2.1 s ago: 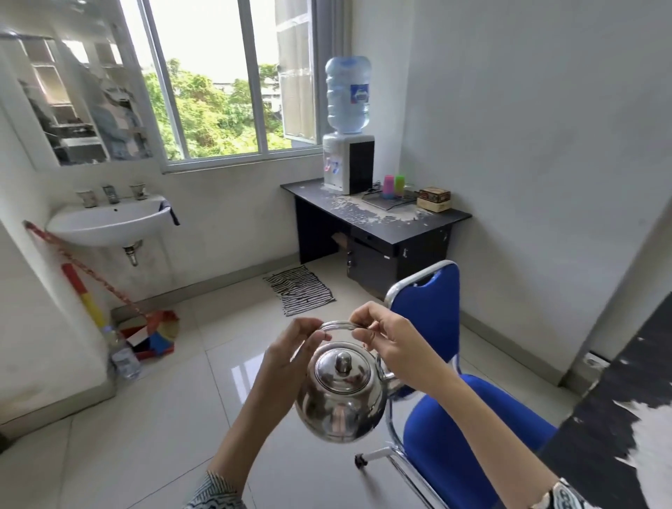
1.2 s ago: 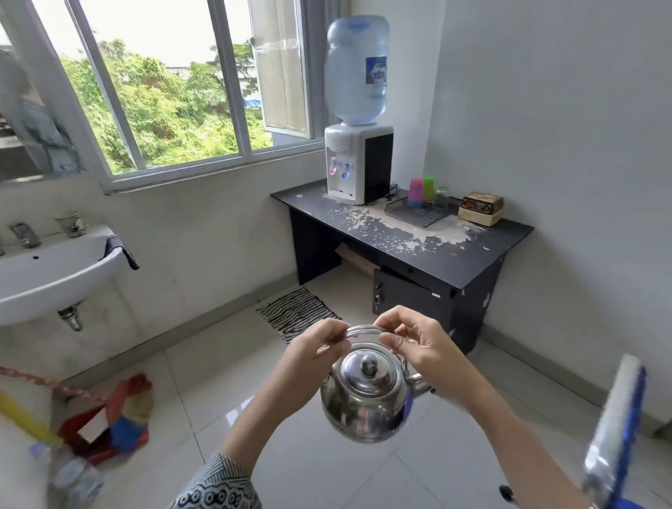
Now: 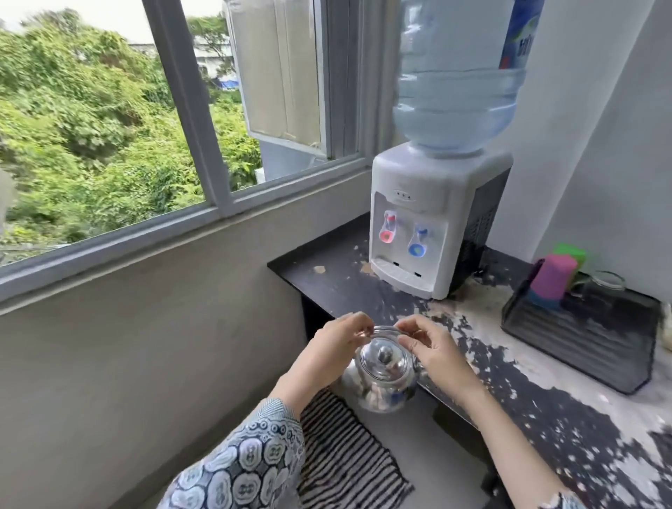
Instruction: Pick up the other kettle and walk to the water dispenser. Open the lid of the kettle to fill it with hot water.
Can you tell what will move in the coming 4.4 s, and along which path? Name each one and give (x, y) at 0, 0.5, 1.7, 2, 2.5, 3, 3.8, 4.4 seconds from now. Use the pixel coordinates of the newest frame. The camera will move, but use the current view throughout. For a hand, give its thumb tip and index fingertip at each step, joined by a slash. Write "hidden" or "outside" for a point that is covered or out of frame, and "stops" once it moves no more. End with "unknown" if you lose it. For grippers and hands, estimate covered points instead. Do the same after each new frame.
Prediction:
stainless steel kettle: (381, 376) (370, 290) (372, 274) (373, 284) (375, 286) (378, 284) (378, 280) (375, 273)
round steel kettle lid with knob: (383, 358) (372, 283) (374, 269) (375, 275) (377, 273) (394, 252) (420, 296) hidden
left hand: (364, 337)/(373, 333) (362, 271)/(366, 266) (367, 274)/(368, 265) (382, 287)/(375, 265) (381, 289)/(375, 265) (381, 287)/(375, 262) (382, 281)/(376, 264) (370, 286)/(367, 253)
right hand: (397, 339)/(392, 334) (379, 273)/(376, 268) (373, 277)/(375, 272) (371, 277)/(370, 266) (374, 274)/(369, 266) (394, 252)/(393, 256) (424, 288)/(426, 276) (408, 282)/(405, 276)

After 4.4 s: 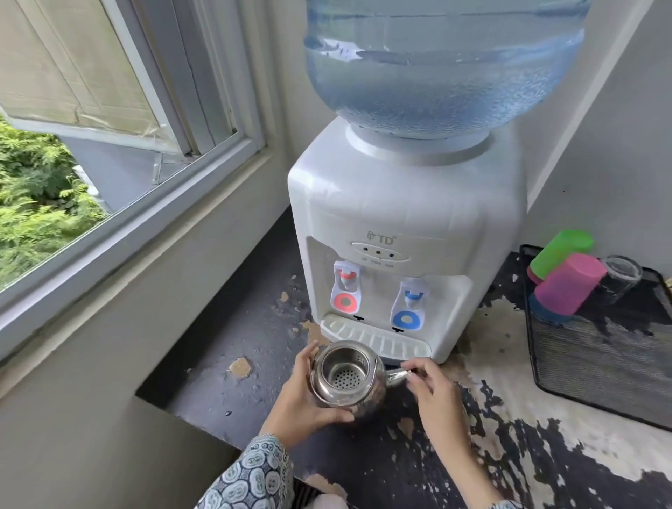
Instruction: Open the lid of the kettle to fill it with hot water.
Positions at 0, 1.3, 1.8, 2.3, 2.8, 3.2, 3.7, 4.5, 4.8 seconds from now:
stainless steel kettle: (350, 381) (332, 326) stops
left hand: (355, 423)/(322, 344) (339, 340)/(325, 277) (338, 340)/(327, 278) stops
right hand: (407, 377)/(401, 371) (352, 307)/(355, 306) (343, 297)/(346, 301) (349, 283)/(349, 288) stops

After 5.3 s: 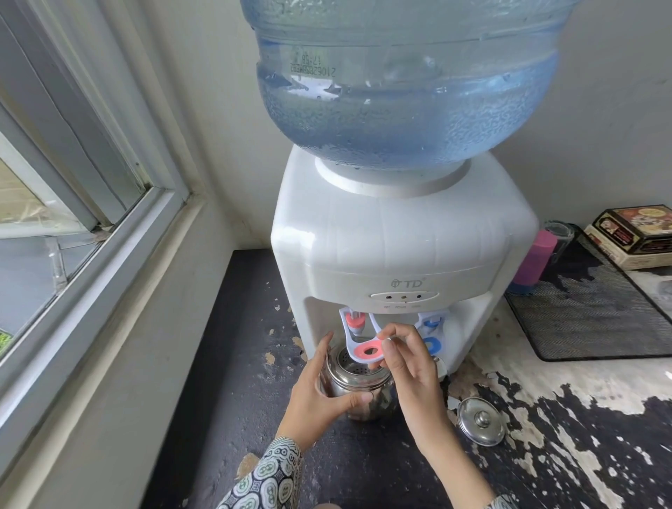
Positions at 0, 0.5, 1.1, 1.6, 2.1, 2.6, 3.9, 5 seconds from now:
stainless steel kettle: (361, 383) (360, 383) (361, 383) (363, 383) (361, 383) (360, 384) (361, 435) (359, 446)
left hand: (373, 400)/(332, 330) (373, 400)/(332, 330) (374, 401)/(335, 332) (376, 400)/(334, 332) (373, 401)/(335, 331) (371, 402)/(332, 332) (374, 490)/(336, 411) (374, 495)/(334, 413)
right hand: (383, 344)/(376, 342) (385, 342)/(376, 339) (382, 343)/(377, 342) (373, 338)/(378, 343) (371, 356)/(377, 360) (368, 351)/(380, 355) (424, 416)/(423, 414) (478, 419)/(482, 411)

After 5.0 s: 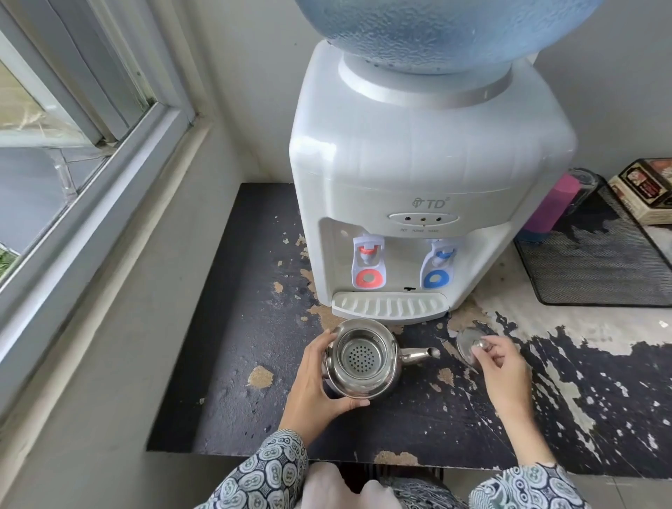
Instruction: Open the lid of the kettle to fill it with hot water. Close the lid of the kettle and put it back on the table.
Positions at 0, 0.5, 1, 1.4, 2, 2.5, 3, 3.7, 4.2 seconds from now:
stainless steel kettle: (362, 361) (359, 362) (357, 363) (357, 363) (357, 363) (363, 366) (376, 368) outside outside
round steel kettle lid with knob: (477, 347) (367, 346) (356, 348) (358, 351) (360, 351) (365, 352) (391, 355) outside hidden
left hand: (374, 402)/(341, 332) (375, 403)/(345, 334) (376, 402)/(343, 327) (375, 406)/(352, 339) (369, 393)/(348, 341) (349, 342)/(340, 346) (353, 344)/(349, 348) outside outside
right hand: (474, 349)/(479, 343) (365, 353)/(369, 336) (357, 354)/(360, 340) (358, 361)/(358, 343) (359, 362)/(357, 346) (363, 332)/(361, 335) (392, 346)/(382, 332) outside unknown

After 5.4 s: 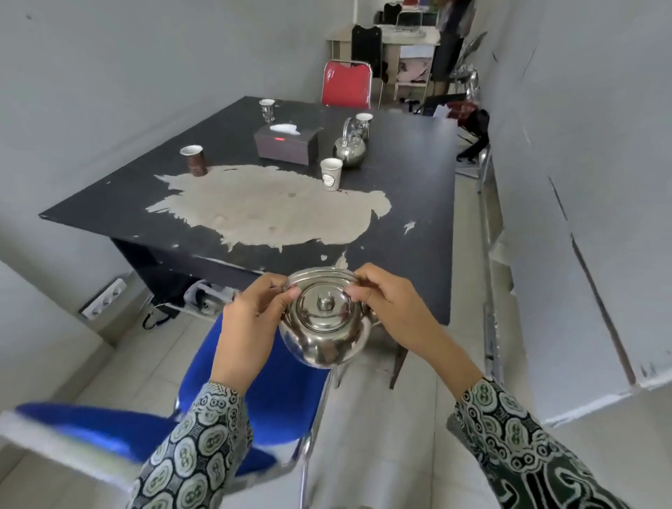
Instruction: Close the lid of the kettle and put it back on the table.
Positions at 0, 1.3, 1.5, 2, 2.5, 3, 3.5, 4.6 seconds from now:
stainless steel kettle: (326, 324) (416, 141) (413, 125) (381, 79) (337, 67) (282, 81) (249, 120) (259, 104)
round steel kettle lid with knob: (326, 305) (413, 133) (409, 117) (377, 71) (333, 61) (278, 75) (244, 115) (254, 99)
left hand: (298, 286)/(303, 288) (397, 134)/(397, 137) (395, 115)/(395, 118) (367, 68)/(360, 70) (313, 92)/(306, 91) (278, 155)/(263, 156) (277, 149)/(249, 157) (259, 149)/(253, 160)
right hand: (348, 287)/(348, 293) (412, 125)/(414, 127) (408, 106)/(406, 111) (374, 59)/(378, 61) (328, 49)/(332, 53) (272, 60)/(277, 66) (238, 104)/(244, 105) (267, 98)/(263, 100)

